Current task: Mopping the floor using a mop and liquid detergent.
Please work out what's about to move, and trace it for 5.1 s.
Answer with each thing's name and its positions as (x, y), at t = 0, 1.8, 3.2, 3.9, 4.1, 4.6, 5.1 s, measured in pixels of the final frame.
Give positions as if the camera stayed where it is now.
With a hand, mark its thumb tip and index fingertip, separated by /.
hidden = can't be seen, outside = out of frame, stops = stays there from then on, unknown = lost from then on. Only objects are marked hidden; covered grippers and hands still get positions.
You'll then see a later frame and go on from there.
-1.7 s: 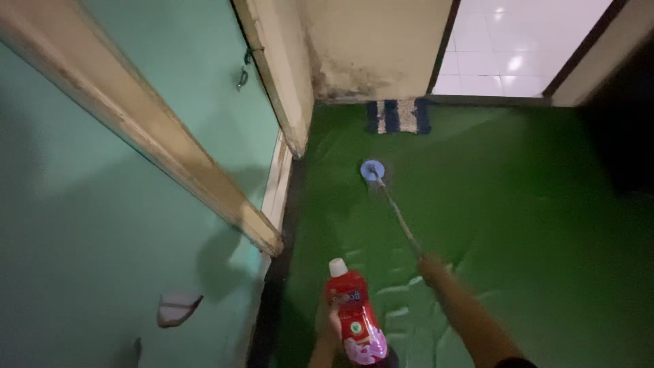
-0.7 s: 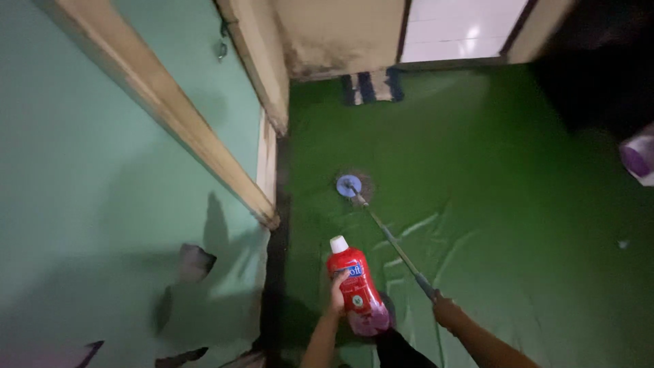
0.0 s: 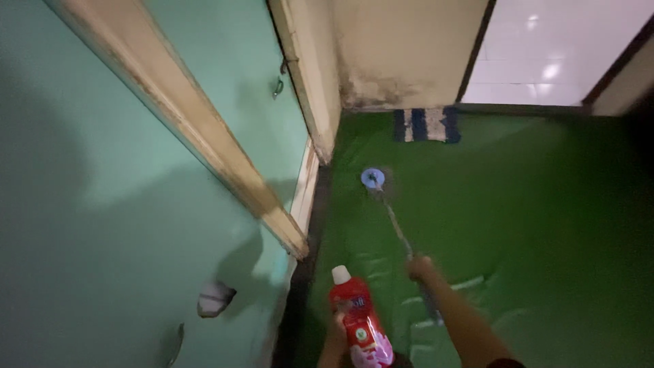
spin mop with round blue head: (396, 227) (376, 204) (355, 205) (387, 270) (399, 285) (403, 262) (402, 236)
red detergent bottle with white cap: (359, 321) hidden (329, 311) outside outside (377, 366) (387, 366)
right hand: (409, 260)/(412, 264) (394, 257)/(394, 249) (362, 237)/(366, 241) (416, 328)/(417, 316) outside/(432, 350) (426, 315)/(428, 301) (417, 268)/(419, 263)

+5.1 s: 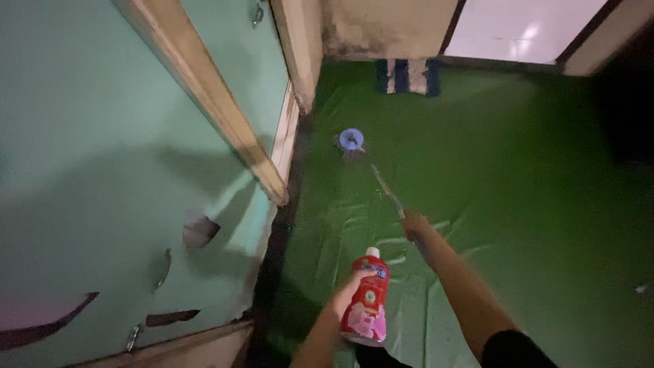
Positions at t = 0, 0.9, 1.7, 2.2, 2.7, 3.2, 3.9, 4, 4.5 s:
spin mop with round blue head: (386, 190) (410, 278) (456, 349) (426, 321) outside outside (410, 340) (408, 328) (410, 367)
red detergent bottle with white cap: (368, 297) outside outside outside outside outside outside outside outside
left hand: (373, 271)/(378, 278) (360, 359)/(367, 365) outside outside outside outside outside outside outside
right hand: (399, 219)/(402, 215) (433, 331)/(432, 314) outside (445, 365)/(447, 349) outside outside outside outside outside

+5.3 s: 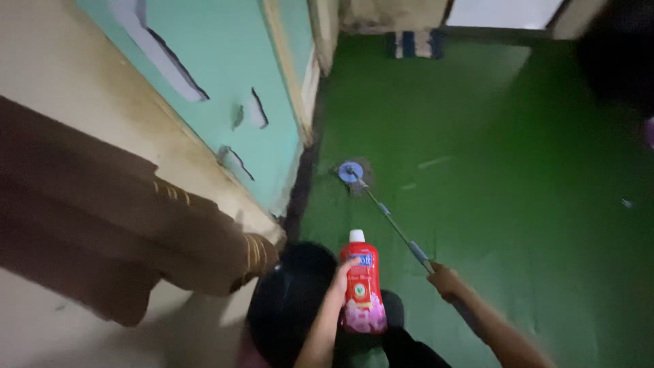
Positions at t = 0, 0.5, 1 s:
spin mop with round blue head: (394, 225) (372, 172) (379, 206)
red detergent bottle with white cap: (361, 284) (355, 243) (352, 260)
left hand: (358, 260)/(367, 263) (349, 225)/(357, 225) (350, 238)/(357, 237)
right hand: (436, 286)/(429, 271) (386, 202)/(389, 195) (414, 259)/(408, 246)

